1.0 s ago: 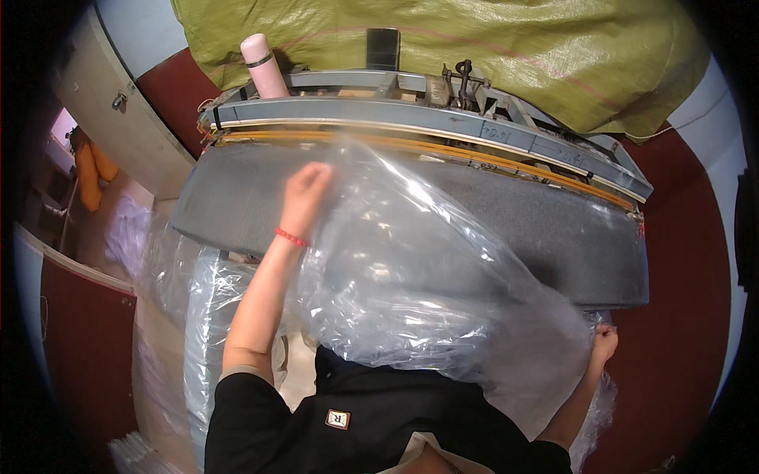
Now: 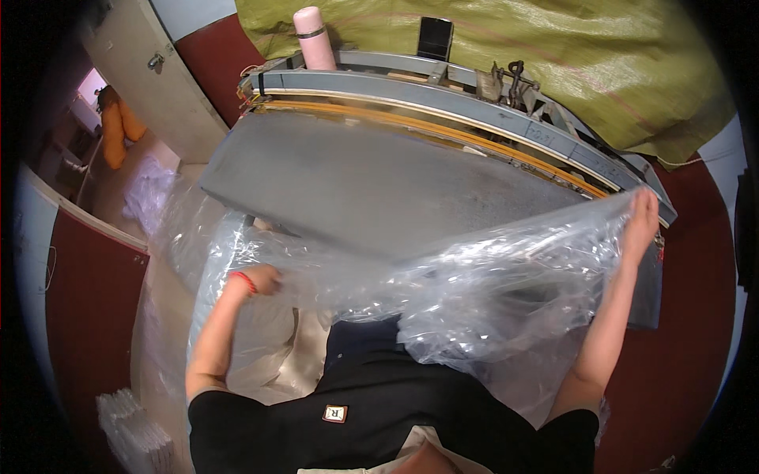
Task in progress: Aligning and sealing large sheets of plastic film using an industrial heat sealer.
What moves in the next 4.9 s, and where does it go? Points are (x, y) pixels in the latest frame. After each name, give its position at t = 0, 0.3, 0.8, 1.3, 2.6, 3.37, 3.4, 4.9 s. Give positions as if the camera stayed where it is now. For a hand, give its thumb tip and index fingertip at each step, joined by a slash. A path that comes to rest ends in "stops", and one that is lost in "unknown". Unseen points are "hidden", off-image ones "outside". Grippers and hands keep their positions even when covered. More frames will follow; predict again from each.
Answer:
large clear plastic film sheet: (474, 296) (406, 239) (440, 247) (487, 270) (432, 259) (418, 261) (419, 261) (475, 238)
left hand: (276, 288)/(277, 281) (175, 154)/(167, 153) (250, 146)/(240, 135) (517, 305)/(532, 274) (150, 141)/(148, 132) (322, 185)/(327, 164) (327, 182)/(332, 163) (292, 109)/(292, 108)
right hand: (644, 192)/(637, 190) (654, 246)/(651, 246) (657, 284)/(658, 287) (655, 281)/(653, 289) (656, 280)/(656, 285) (659, 285)/(660, 289) (661, 287)/(661, 289) (650, 229)/(650, 232)

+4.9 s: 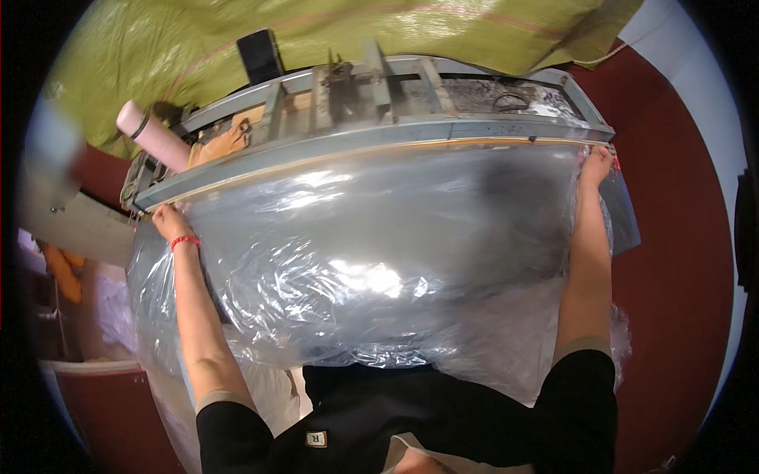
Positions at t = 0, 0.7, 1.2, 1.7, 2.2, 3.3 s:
large clear plastic film sheet: (385, 255) (327, 272) (387, 296) (382, 299) (376, 283) (384, 260)
left hand: (170, 202)/(169, 201) (154, 258)/(150, 258) (259, 297)/(229, 260) (235, 281)/(215, 255) (202, 228)/(199, 230) (180, 195)/(179, 197)
right hand: (592, 144)/(593, 146) (417, 184)/(423, 185) (602, 212)/(602, 214) (606, 212)/(606, 212) (610, 197)/(605, 198) (593, 153)/(597, 149)

